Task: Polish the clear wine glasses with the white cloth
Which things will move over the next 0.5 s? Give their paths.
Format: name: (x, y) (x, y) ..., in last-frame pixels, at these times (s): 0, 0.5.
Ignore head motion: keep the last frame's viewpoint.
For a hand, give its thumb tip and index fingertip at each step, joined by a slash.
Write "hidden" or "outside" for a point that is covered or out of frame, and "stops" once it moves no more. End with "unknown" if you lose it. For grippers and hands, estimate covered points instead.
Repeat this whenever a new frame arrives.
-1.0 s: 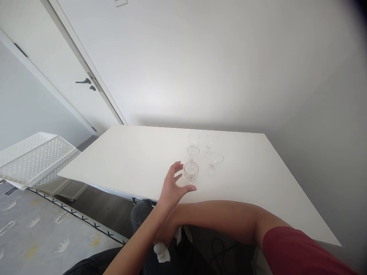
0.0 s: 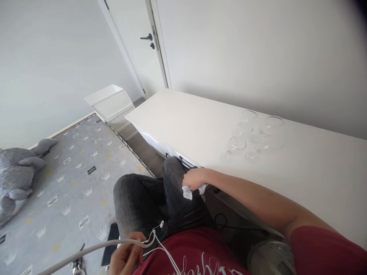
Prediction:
left hand: (137, 232)/(141, 232) (161, 221)/(169, 220)

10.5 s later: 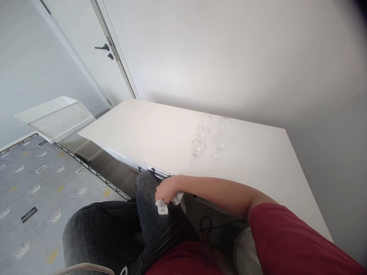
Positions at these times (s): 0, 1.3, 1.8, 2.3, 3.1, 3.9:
clear wine glass: (197, 149) (197, 149) (197, 149) (197, 149) (170, 140) (141, 124)
clear wine glass: (202, 134) (202, 134) (202, 134) (202, 134) (174, 128) (142, 113)
right hand: (170, 201)/(167, 206) (170, 203)/(168, 205) (166, 203)/(164, 206) stops

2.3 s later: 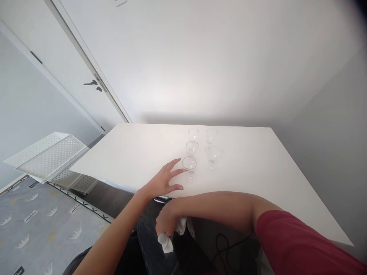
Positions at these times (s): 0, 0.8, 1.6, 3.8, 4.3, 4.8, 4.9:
clear wine glass: (190, 167) (163, 160) (133, 148) stops
clear wine glass: (192, 149) (165, 147) (132, 139) stops
clear wine glass: (193, 136) (193, 136) (193, 136) (189, 143) (138, 160) (124, 160) (124, 159)
clear wine glass: (212, 137) (212, 137) (212, 137) (202, 145) (151, 155) (137, 156) (136, 155)
clear wine glass: (214, 155) (214, 155) (214, 155) (199, 157) (155, 165) (146, 161) (146, 160)
left hand: (183, 187)/(187, 170) (171, 169)/(174, 159) (141, 161)/(140, 155) (202, 168)/(204, 160) (165, 175)/(162, 166) (156, 170)/(147, 164) (155, 169)/(147, 164)

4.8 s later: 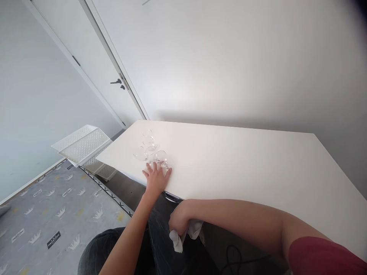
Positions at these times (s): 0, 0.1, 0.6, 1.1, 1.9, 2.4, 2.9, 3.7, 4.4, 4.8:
white cloth: (177, 240) (177, 240) (178, 240) (177, 240) (151, 203) (143, 212) (151, 215) (180, 233) (189, 183) hidden
clear wine glass: (161, 158) (161, 157) (162, 156) (163, 157) (161, 158) (161, 158) (161, 158) (161, 158) (188, 148) (191, 146)
left hand: (170, 168)/(162, 161) (169, 167)/(161, 161) (169, 167)/(162, 161) (169, 169)/(161, 162) (143, 196)/(144, 198) (129, 206)/(130, 207) (125, 191)/(126, 191) (164, 171)/(165, 166) (183, 147)/(189, 147) (189, 143)/(188, 140)
right hand: (185, 234)/(181, 233) (184, 234)/(181, 234) (186, 234)/(182, 234) (185, 234)/(181, 233) (154, 183)/(150, 175) (151, 193)/(144, 195) (159, 223)/(154, 218) (174, 231)/(170, 237) (197, 166)/(197, 162) unknown

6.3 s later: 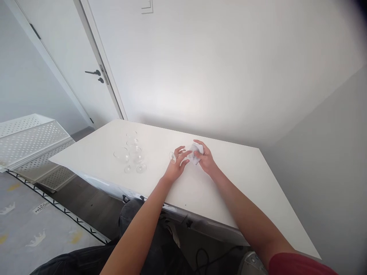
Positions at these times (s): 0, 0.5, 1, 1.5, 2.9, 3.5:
white cloth: (196, 153) (200, 151) (193, 148) (190, 156) (186, 159) (181, 165)
clear wine glass: (187, 154) (193, 152) (192, 151) (189, 150) (194, 145) (177, 153)
left hand: (187, 161)/(191, 154) (186, 158)/(185, 157) (184, 158)/(183, 163) (183, 157)/(181, 164) (185, 160)/(184, 153) (177, 151)/(175, 147)
right hand: (195, 151)/(195, 142) (199, 145)/(201, 140) (203, 146)/(197, 145) (190, 152)/(193, 141) (190, 150)/(187, 152) (175, 164)/(179, 164)

